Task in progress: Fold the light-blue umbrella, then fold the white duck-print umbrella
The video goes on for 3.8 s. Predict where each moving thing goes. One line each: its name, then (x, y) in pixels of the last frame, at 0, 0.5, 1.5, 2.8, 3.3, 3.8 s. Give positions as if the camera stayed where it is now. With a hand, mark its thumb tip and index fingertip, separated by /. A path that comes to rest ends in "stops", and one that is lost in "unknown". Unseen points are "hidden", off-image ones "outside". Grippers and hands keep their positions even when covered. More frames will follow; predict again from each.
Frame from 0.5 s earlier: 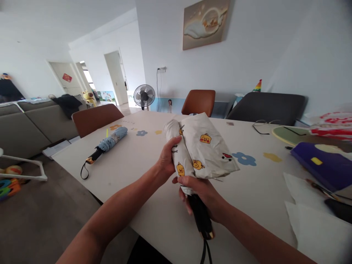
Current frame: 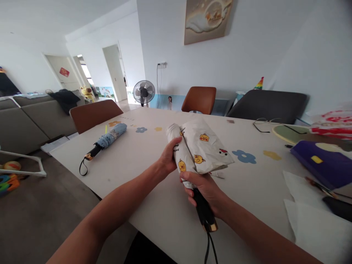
white duck-print umbrella: (195, 160) (196, 167) (198, 168) (193, 169) (196, 163) (201, 159)
left hand: (182, 137)/(191, 140) (183, 136)/(186, 130) (207, 147)/(213, 148) (166, 157)/(166, 162) (174, 142)/(177, 150) (183, 156)/(179, 163)
right hand: (181, 172)/(183, 174) (186, 167)/(187, 170) (186, 169)/(187, 172) (187, 167)/(189, 176) (188, 167)/(190, 175) (196, 157)/(196, 172)

